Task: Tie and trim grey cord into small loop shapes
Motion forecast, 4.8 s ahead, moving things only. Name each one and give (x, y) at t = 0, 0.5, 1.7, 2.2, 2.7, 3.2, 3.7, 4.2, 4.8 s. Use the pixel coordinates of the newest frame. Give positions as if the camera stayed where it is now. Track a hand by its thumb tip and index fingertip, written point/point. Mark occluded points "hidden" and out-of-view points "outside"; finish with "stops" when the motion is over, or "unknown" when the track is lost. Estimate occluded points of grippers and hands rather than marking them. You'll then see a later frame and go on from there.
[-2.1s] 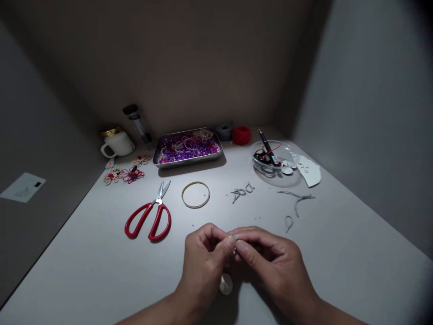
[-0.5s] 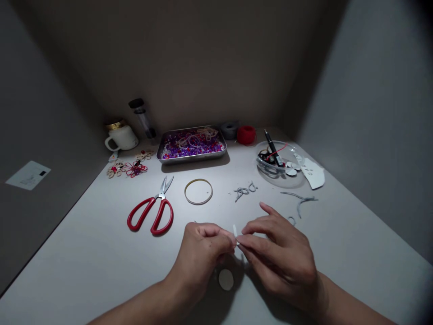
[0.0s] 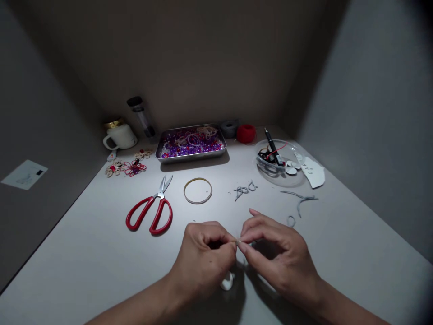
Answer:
grey cord bow with two loops: (237, 243) (238, 246) (235, 250) (237, 253) (236, 253) (235, 252) (231, 254) (234, 250) (234, 246)
left hand: (234, 246)/(239, 261) (228, 248)/(241, 264) (229, 238)/(228, 245) (230, 244)/(230, 250) (233, 242)/(229, 249) (233, 240)/(230, 246) (230, 241)/(229, 248) (234, 242)/(232, 249) (232, 236)/(228, 245)
right hand: (243, 244)/(244, 249) (238, 245)/(238, 243) (237, 245)/(234, 243) (236, 241)/(235, 250) (236, 241)/(234, 250) (237, 237)/(235, 244) (237, 239)/(235, 246) (237, 238)/(241, 246) (241, 235)/(238, 239)

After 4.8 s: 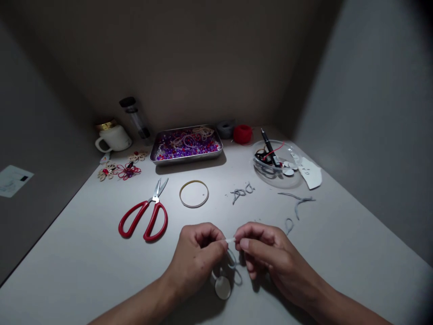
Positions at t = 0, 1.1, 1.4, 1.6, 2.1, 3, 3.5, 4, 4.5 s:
grey cord bow with two loops: (231, 255) (228, 246) (227, 240) (229, 239) (230, 240) (232, 242) stops
small white paper strip: (230, 240) (234, 245) (233, 247) (234, 245) hidden hidden (232, 252) stops
left hand: (229, 243)/(225, 253) (216, 257)/(233, 253) (218, 260)/(234, 257) (223, 262)/(235, 257) (231, 250)/(229, 264) (229, 252)/(229, 269) stops
right hand: (238, 242)/(236, 246) (237, 242)/(239, 258) (234, 246)/(240, 258) (237, 247)/(238, 255) (236, 252)/(232, 260) stops

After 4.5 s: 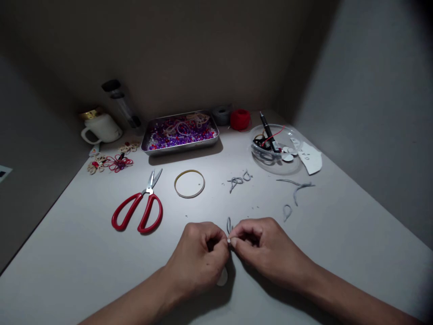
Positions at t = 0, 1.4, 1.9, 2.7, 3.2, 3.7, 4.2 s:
grey cord bow with two loops: (229, 229) (229, 230) (230, 230) (231, 230) (231, 230) (236, 227) (231, 241)
small white paper strip: (229, 240) (228, 240) (228, 239) (229, 239) (227, 233) (239, 243) (232, 239)
left hand: (224, 241)/(226, 257) (223, 242)/(226, 256) (226, 243)/(226, 258) (223, 237)/(224, 251) (220, 235)/(219, 246) (216, 227)/(219, 231) (220, 254)/(231, 228)
right hand: (234, 241)/(229, 249) (234, 241)/(229, 249) (235, 243)/(230, 251) (238, 241)/(236, 246) (239, 232)/(240, 238) (240, 225)/(242, 230) (231, 235)/(232, 239)

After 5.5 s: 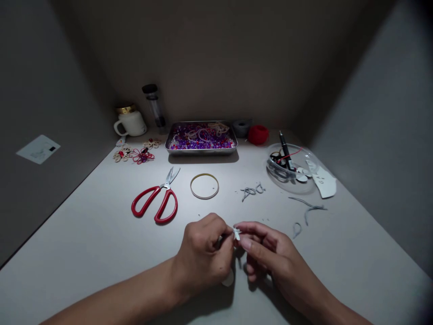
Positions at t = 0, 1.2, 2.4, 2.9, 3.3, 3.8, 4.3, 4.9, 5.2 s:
grey cord bow with two loops: (236, 235) (235, 234) (228, 221) (239, 233) (241, 237) (240, 235) (241, 242) (233, 234) (236, 236)
small white paper strip: (237, 234) (239, 243) hidden hidden hidden hidden hidden hidden hidden
left hand: (228, 235)/(233, 243) (232, 240)/(229, 239) (229, 228)/(222, 227) (242, 238)/(233, 239) (247, 242)/(236, 242) (245, 238)/(233, 241) (236, 247)/(234, 246) (232, 239)/(229, 241) (234, 235)/(236, 245)
right hand: (239, 237)/(235, 230) (247, 250)/(248, 259) unknown

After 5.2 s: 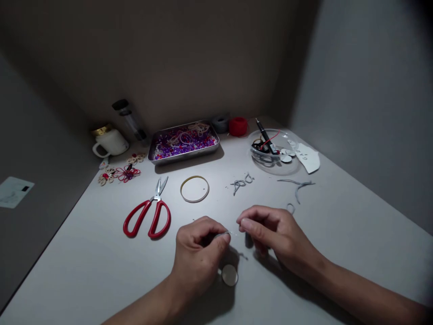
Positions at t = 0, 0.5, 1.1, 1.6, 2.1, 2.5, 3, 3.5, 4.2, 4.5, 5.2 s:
grey cord bow with two loops: (229, 234) (229, 235) (237, 255) (234, 247) (232, 240) (233, 257) (241, 231) (245, 246) (240, 242) (232, 234) (236, 221)
left hand: (226, 233)/(229, 242) (226, 235)/(233, 244) (234, 264)/(236, 259) (239, 260)/(239, 262) (231, 245)/(232, 250) (233, 260)/(230, 259) (221, 224)/(225, 231) (237, 236)/(236, 257) (239, 230)/(236, 235) (232, 224)/(232, 226) (232, 222)/(224, 209)
right hand: (239, 223)/(240, 231) (236, 239)/(239, 244) (239, 246)/(235, 249) (246, 231)/(242, 235) (237, 242)/(234, 240) (244, 257)/(233, 261) (245, 216)/(261, 239) (240, 215)/(250, 256) (244, 212)/(246, 250) (232, 241)/(230, 237) (245, 227)/(247, 229)

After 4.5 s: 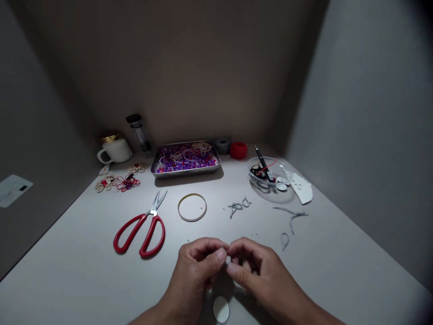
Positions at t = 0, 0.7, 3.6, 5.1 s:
grey cord bow with two loops: (228, 260) (233, 246) hidden hidden
bunch of grey cord loops: (239, 207) (239, 207) (221, 182) (223, 183)
left hand: (229, 249)/(229, 252) (230, 247)/(222, 232) unknown
right hand: (227, 268)/(225, 263) (241, 253)/(243, 257) (225, 176)/(224, 175) (276, 216)/(273, 220)

